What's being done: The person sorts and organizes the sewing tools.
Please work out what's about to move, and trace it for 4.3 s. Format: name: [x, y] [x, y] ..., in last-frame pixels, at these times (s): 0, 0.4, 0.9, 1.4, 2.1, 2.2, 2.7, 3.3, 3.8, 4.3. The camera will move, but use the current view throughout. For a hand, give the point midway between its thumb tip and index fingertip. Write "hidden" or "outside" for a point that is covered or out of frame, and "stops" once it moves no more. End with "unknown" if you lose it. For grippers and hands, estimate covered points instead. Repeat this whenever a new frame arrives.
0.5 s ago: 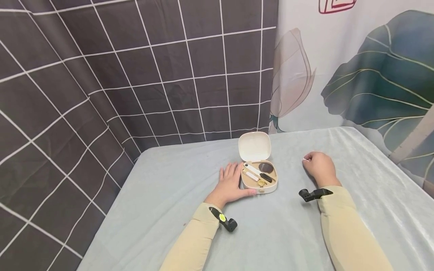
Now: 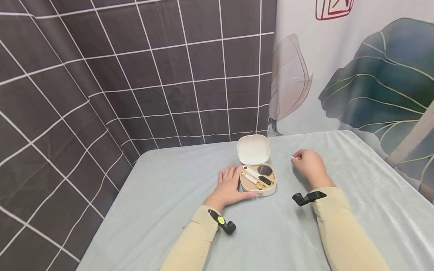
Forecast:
small white sewing tool: [294, 157] [271, 159] hidden hidden hidden [251, 185] [251, 185] [251, 185] [251, 185] hidden
right hand: [298, 159] [275, 161] [257, 181] [255, 185] [254, 182] [255, 176] [274, 140] [268, 144] [270, 142] unknown

